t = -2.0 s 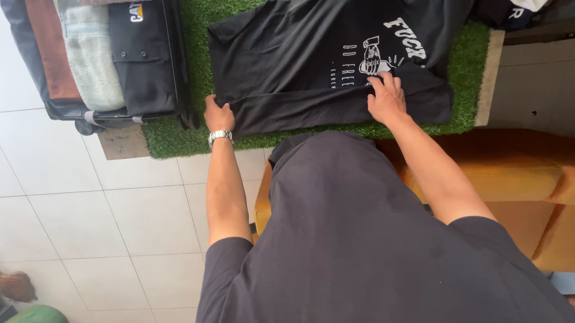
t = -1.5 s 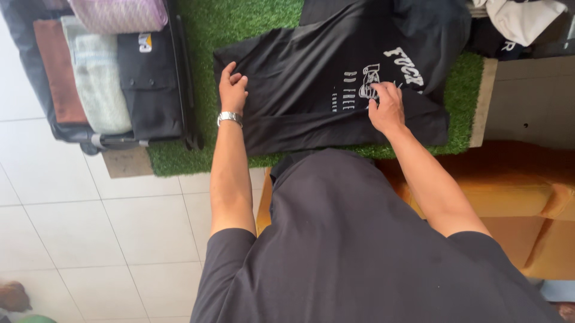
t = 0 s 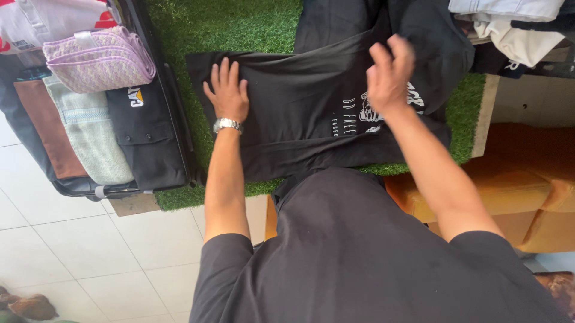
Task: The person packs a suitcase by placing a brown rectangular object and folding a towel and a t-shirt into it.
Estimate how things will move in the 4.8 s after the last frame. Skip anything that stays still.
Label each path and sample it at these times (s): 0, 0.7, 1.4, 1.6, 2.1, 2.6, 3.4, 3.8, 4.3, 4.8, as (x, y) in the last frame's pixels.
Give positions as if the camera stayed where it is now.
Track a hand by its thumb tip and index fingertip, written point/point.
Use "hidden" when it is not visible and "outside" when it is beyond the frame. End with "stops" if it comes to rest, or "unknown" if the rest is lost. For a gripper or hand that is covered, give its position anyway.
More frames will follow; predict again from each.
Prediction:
black printed t-shirt: (328, 103) (321, 108) (337, 115) (345, 119) (342, 148) (347, 146) (343, 142) (342, 140) (337, 135) (338, 134)
left hand: (245, 82)/(236, 62) (206, 75)/(210, 64) (222, 94)/(221, 89) (221, 102)/(221, 97) (222, 127)/(220, 123) (225, 137)/(224, 133) (232, 148)/(234, 137) (240, 153)/(241, 145) (237, 151)/(238, 149) (228, 143)/(231, 135)
right hand: (371, 68)/(376, 47) (398, 0)/(409, 1) (460, 49)/(467, 37) (465, 64)/(468, 56) (453, 122)/(456, 117) (435, 147)/(441, 143) (424, 155)/(432, 141) (371, 155)/(365, 146) (355, 144)/(355, 140) (368, 135)/(367, 128)

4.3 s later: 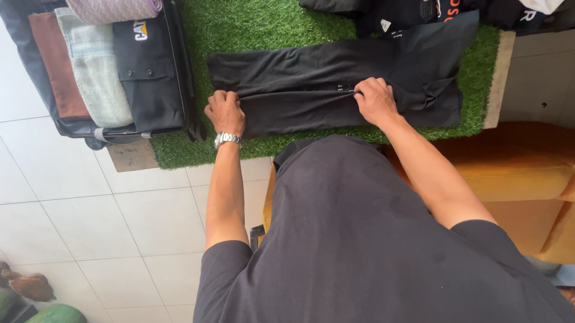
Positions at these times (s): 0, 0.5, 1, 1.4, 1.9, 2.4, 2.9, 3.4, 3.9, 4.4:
black printed t-shirt: (337, 85) (338, 85) (338, 87) (342, 81) (356, 82) (362, 85) (363, 85) (357, 87) (364, 87) (359, 87)
left hand: (237, 102)/(238, 100) (229, 93)/(232, 85) (238, 98)/(238, 88) (312, 112)/(317, 103) (411, 127)/(424, 106) (429, 123)/(436, 103) (427, 125)/(427, 109) (426, 123)/(432, 112) (410, 102)/(424, 86) (418, 101)/(410, 88)
right hand: (356, 97)/(356, 92) (369, 87)/(367, 78) (412, 81)/(413, 67) (432, 79)/(433, 86) (431, 87)/(430, 85) (456, 41)/(445, 38) (477, 29)/(473, 41) (469, 53)/(471, 50) (449, 95)/(451, 88) (439, 105)/(440, 98)

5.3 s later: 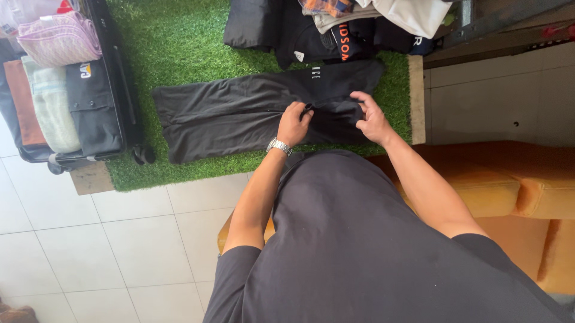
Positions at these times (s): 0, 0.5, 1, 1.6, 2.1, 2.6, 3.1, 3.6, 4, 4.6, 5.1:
black printed t-shirt: (270, 109) (269, 110) (269, 111) (266, 116) (253, 112) (252, 109) (237, 113) (245, 111) (248, 106) (248, 106) (244, 108)
left hand: (311, 110)/(307, 108) (308, 103)/(303, 100) (316, 134)/(317, 108) (261, 142)/(253, 123) (190, 137)/(188, 127) (165, 114)/(169, 110) (149, 106)/(151, 104) (168, 125)/(170, 122) (182, 116)/(186, 100) (186, 121)/(167, 100) (179, 150)/(175, 145)
right hand: (358, 124)/(351, 97) (360, 116)/(355, 84) (336, 132)/(337, 104) (331, 144)/(336, 105) (280, 132)/(278, 121) (253, 128)/(257, 106) (251, 129)/(256, 108) (254, 131)/(259, 113) (227, 110)/(223, 94) (230, 114)/(237, 78) (163, 106)/(158, 91)

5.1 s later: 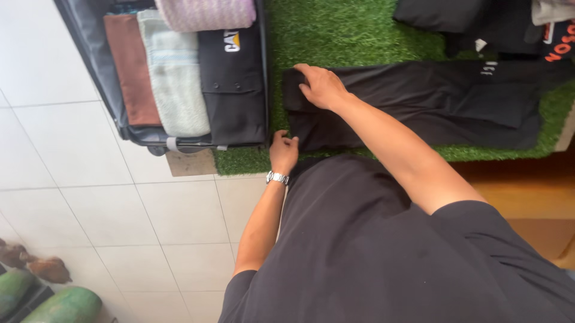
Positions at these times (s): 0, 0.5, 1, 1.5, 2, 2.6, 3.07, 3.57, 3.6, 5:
black printed t-shirt: (418, 105) (412, 104) (429, 101) (457, 99) (457, 100) (441, 103) (443, 98) (439, 93) (437, 91) (392, 96)
left hand: (295, 138)/(283, 130) (300, 141)/(297, 137) (311, 140)/(302, 119) (358, 141)/(353, 109) (375, 142)/(368, 113) (368, 141)/(363, 121) (347, 139)/(337, 129) (339, 137)/(332, 134) (339, 137)/(332, 135) (330, 143)/(326, 141)
right hand: (303, 86)/(297, 65) (289, 75)/(288, 67) (299, 75)/(316, 73) (368, 69)/(368, 40) (364, 92)/(376, 49) (375, 95)/(377, 59) (380, 88)/(379, 69) (343, 66)/(335, 53) (341, 65)/(334, 52) (330, 54)/(328, 50)

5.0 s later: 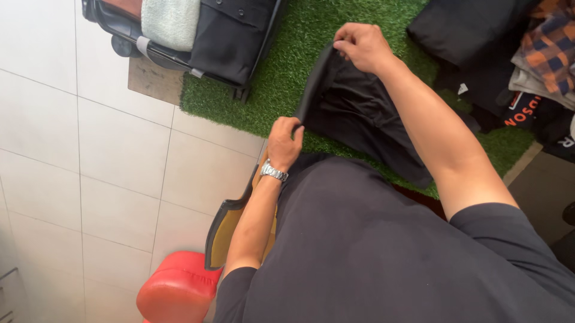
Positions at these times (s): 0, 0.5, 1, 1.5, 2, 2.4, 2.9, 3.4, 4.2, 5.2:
black printed t-shirt: (373, 109) (390, 119) (389, 118) (390, 125) (382, 122) (392, 122) (385, 128) (404, 141) (373, 135) (368, 130)
left hand: (300, 126)/(297, 122) (341, 143)/(341, 138) (343, 146)/(344, 139) (320, 127)/(312, 113) (313, 125)/(309, 122) (340, 145)/(352, 127) (327, 148)/(335, 129) (335, 118)/(329, 102) (293, 123)/(290, 113) (300, 80)/(301, 68)
right hand: (338, 45)/(338, 41) (380, 65)/(388, 54) (390, 69)/(392, 63) (363, 56)/(366, 45) (354, 56)/(356, 53) (341, 110)/(331, 93) (346, 76)/(345, 51) (425, 155)/(443, 144) (394, 173)/(423, 168) (283, 148)/(289, 146)

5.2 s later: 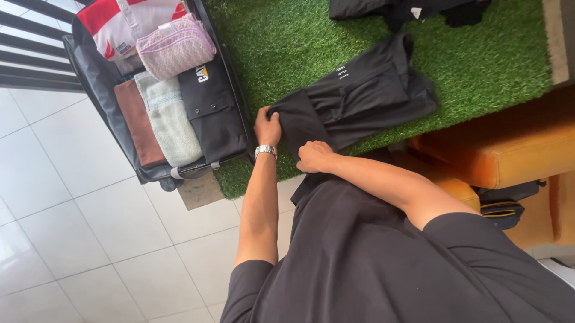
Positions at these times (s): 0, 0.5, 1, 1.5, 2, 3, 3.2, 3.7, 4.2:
black printed t-shirt: (350, 100) (362, 95) (379, 92) (377, 90) (369, 95) (369, 115) (369, 115) (369, 121) (372, 100)
left hand: (277, 113)/(272, 106) (297, 92)/(290, 88) (342, 75)/(333, 62) (328, 76)/(322, 65) (318, 103)/(310, 100) (334, 144)/(321, 128) (331, 145)/(322, 133) (323, 157)/(336, 142) (331, 128)/(331, 120)
right hand: (304, 164)/(308, 160) (326, 153)/(328, 152) (374, 125)/(369, 132) (369, 135)/(368, 132) (385, 124)/(391, 118) (399, 150)/(400, 158) (402, 150)/(407, 147) (407, 164)/(399, 145) (409, 132)/(412, 121)

